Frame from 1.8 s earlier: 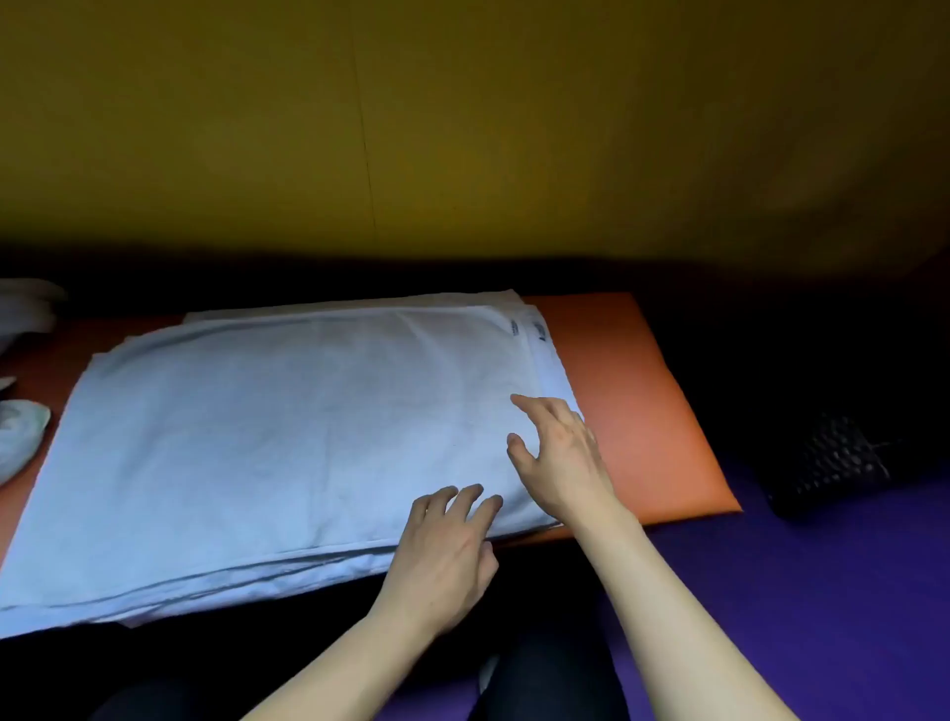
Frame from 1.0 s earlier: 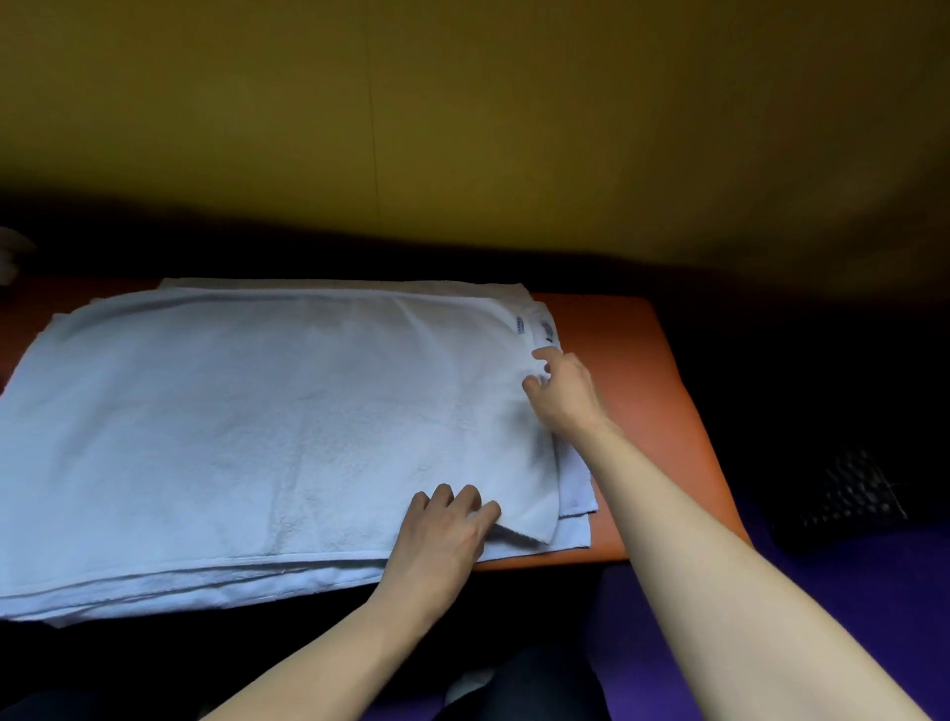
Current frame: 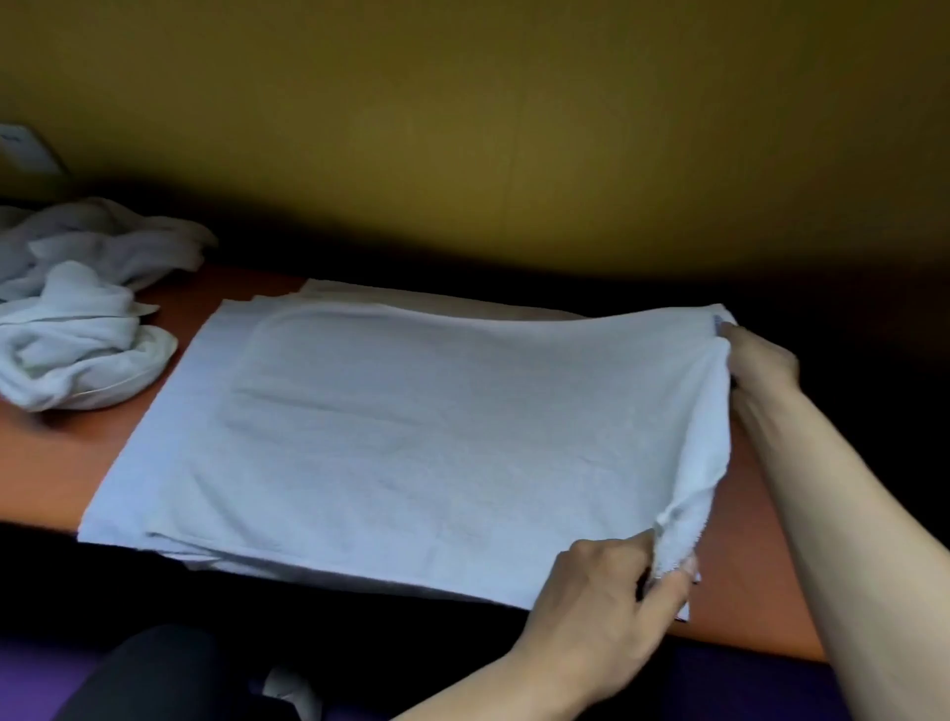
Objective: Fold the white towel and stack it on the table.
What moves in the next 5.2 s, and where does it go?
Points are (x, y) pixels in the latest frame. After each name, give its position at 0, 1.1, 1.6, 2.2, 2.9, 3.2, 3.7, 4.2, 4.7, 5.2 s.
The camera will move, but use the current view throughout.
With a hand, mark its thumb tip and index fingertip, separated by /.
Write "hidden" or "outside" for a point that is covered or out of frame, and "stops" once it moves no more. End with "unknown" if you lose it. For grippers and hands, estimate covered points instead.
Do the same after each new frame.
off-white towel: (460, 439) (328, 472) (335, 443) (327, 458) (325, 474) (349, 446) (370, 423) (364, 420) (281, 401) (277, 408)
left hand: (692, 559)/(672, 581) (171, 488)/(191, 527) (178, 515)/(171, 517) (125, 546)/(135, 521) (147, 555)/(146, 565) (182, 394)/(179, 422) (238, 351)/(231, 349) (286, 464)/(297, 423) (212, 458)/(217, 434) (206, 425)/(218, 430)
right hand: (696, 332)/(703, 330) (297, 273)/(303, 272) (435, 548)/(446, 554) (448, 582)/(464, 574) (477, 513)/(476, 517) (476, 384)/(474, 402) (472, 354)/(481, 361) (455, 435)/(471, 443) (262, 380)/(270, 372) (288, 406)/(298, 396)

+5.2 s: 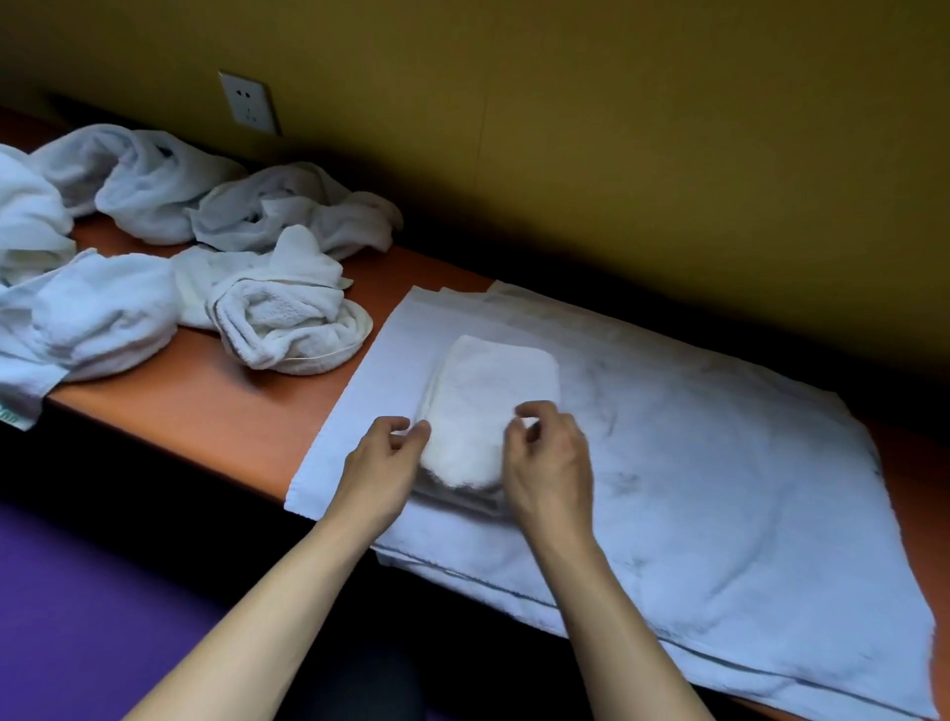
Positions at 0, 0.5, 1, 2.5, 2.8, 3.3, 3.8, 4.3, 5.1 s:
off-white towel: (482, 413) (497, 419) (676, 460) (903, 478) (927, 481) (943, 481) stops
white towel with embossed lettering: (623, 483) (623, 483) (623, 483) (623, 483) (623, 483) (684, 502) (672, 492) (627, 477) (450, 467)
left hand: (422, 419)/(418, 423) (471, 429)/(453, 392) (718, 495)/(718, 447) outside (911, 669)/(900, 596) (882, 661)/(875, 656) outside/(933, 634) (849, 590)/(785, 614) (307, 481)/(320, 519)
right hand: (518, 419)/(519, 409) (559, 440)/(566, 427) (805, 516)/(804, 494) outside outside (911, 554)/(899, 554) (855, 490)/(843, 498) (867, 350)/(845, 354) (435, 276)/(424, 286)

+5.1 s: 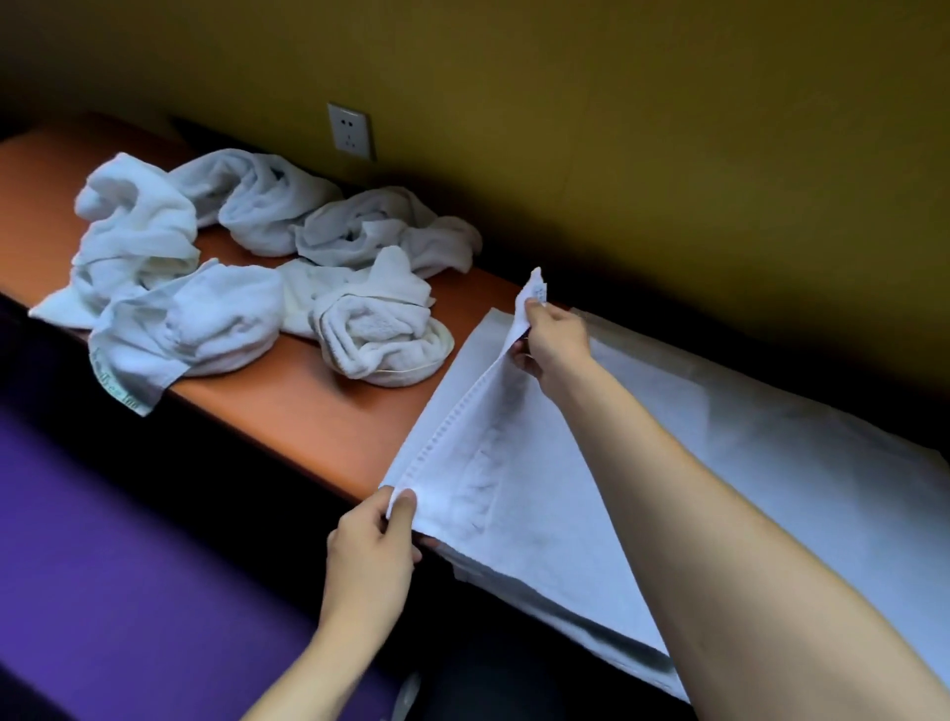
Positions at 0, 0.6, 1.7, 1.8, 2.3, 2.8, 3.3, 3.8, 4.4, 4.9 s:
white towel with embossed lettering: (527, 491) (553, 470) (584, 571) (583, 585) (590, 544) (586, 489) (585, 493) (584, 493) (523, 451) (518, 459)
left hand: (405, 492)/(415, 530) (406, 514)/(379, 507) (383, 616)/(397, 576) (377, 635)/(402, 609) (427, 512)/(419, 510) (479, 393)/(469, 401) (555, 571)/(570, 514) (504, 549)/(501, 503) (409, 494)/(425, 467) (473, 447)/(442, 462)
right hand: (531, 303)/(518, 311) (698, 600)/(703, 604) outside outside (786, 609)/(795, 619) (747, 458)/(741, 482) (744, 556)/(755, 579) (722, 515)/(724, 517) (458, 458)/(470, 452) (570, 483)/(584, 484)

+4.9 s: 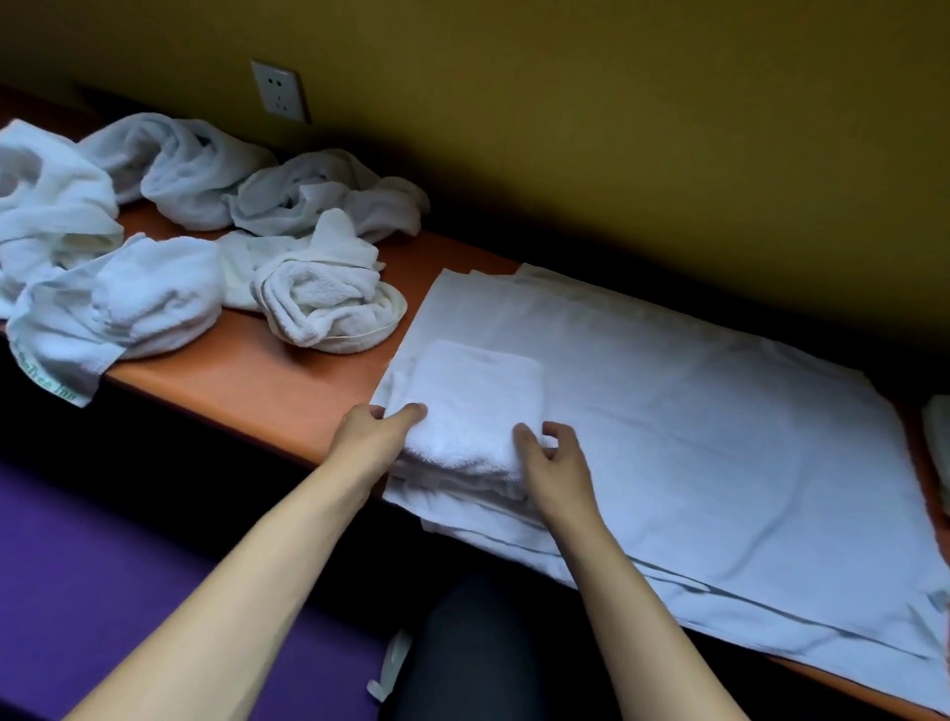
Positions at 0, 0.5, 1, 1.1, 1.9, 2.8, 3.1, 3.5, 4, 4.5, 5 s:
white towel with embossed lettering: (472, 409) (528, 433) (718, 519) (757, 540) outside outside stops
white towel with label: (653, 453) (653, 453) (653, 453) (653, 453) (653, 453) (659, 451) (653, 440) (628, 435) (590, 432) (536, 424) (468, 411)
left hand: (425, 400)/(399, 421) (507, 442)/(489, 415) (783, 566)/(763, 502) (847, 599)/(829, 518) outside (941, 605)/(929, 600) outside outside (779, 497)/(750, 534) (492, 434)/(498, 471) (354, 433)/(364, 463)
right hand: (523, 425)/(537, 426) (617, 456)/(612, 454) (905, 596)/(905, 581) outside outside outside (949, 493)/(910, 522) (890, 455)/(889, 462) (811, 321)/(800, 323) (575, 244)/(566, 244) (476, 255)/(467, 257)

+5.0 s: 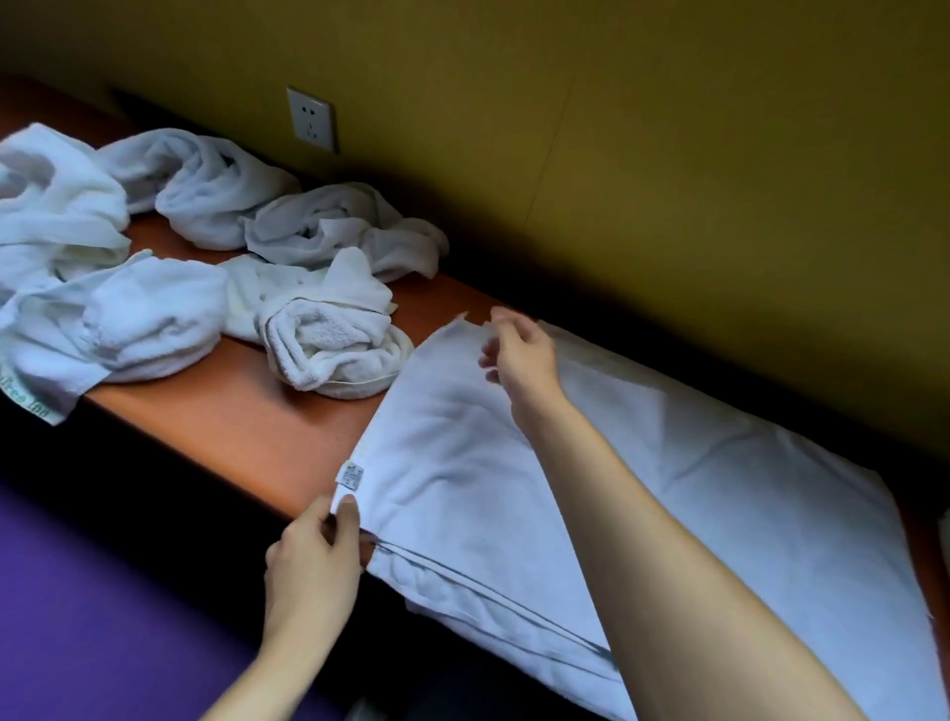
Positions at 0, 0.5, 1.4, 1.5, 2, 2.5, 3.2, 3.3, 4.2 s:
white towel with label: (468, 468) (501, 463) (528, 554) (526, 565) (541, 537) (529, 501) (535, 507) (537, 510) (462, 474)
left hand: (345, 496)/(352, 531) (372, 498)/(330, 489) (360, 669)/(373, 653) (341, 702)/(365, 689) (389, 559)/(384, 557) (432, 416)/(423, 428) (462, 558)/(465, 506) (462, 560)/(462, 505) (368, 495)/(377, 488)
right hand: (498, 315)/(488, 315) (625, 600)/(648, 633) outside outside (779, 629)/(771, 643) (710, 481)/(699, 496) (688, 567)/(683, 590) (680, 565)/(679, 574) (450, 485)/(436, 478)

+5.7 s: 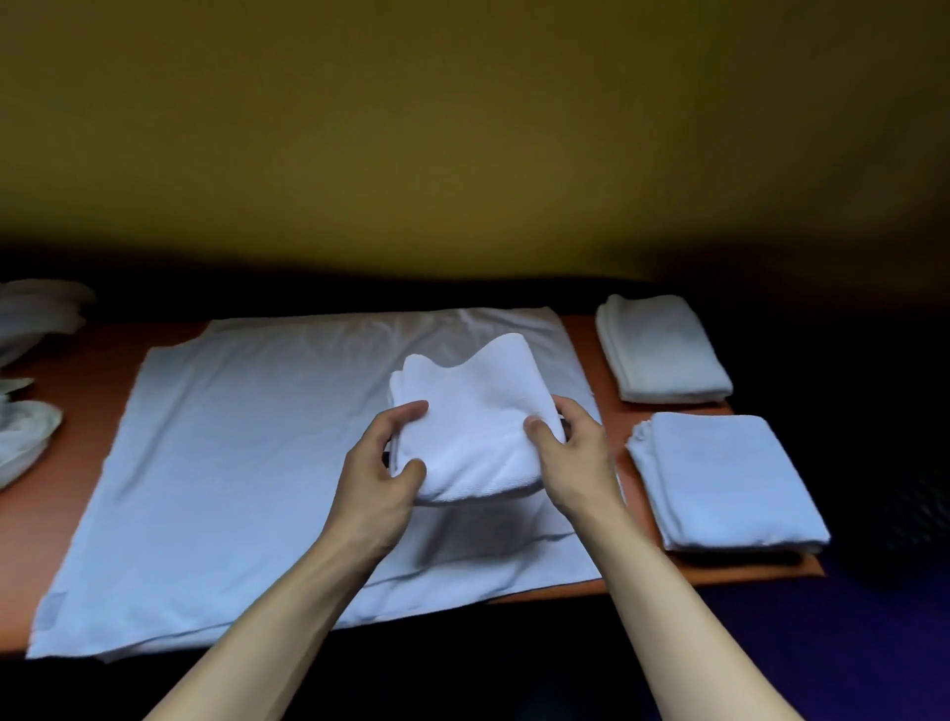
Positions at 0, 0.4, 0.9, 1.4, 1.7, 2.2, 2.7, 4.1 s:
white towel with label: (472, 421) (601, 369) (629, 337) (635, 337) (650, 336) stops
wrinkled white towel: (312, 461) (312, 461) (312, 461) (312, 461) (312, 461) (378, 451) (389, 454) (308, 502)
left hand: (413, 466)/(431, 407) (589, 393)/(605, 346) (635, 365)/(628, 341) (611, 433)/(606, 387) (588, 534)/(580, 495) (578, 494)/(573, 494) (607, 568)/(591, 553) (72, 575)/(102, 620)
right hand: (533, 420)/(526, 406) (688, 359)/(687, 350) (696, 349)/(698, 334) (688, 368)/(692, 347) (640, 425)/(627, 408) (622, 423)/(615, 431) (553, 388)/(559, 404) (281, 273)/(277, 282)

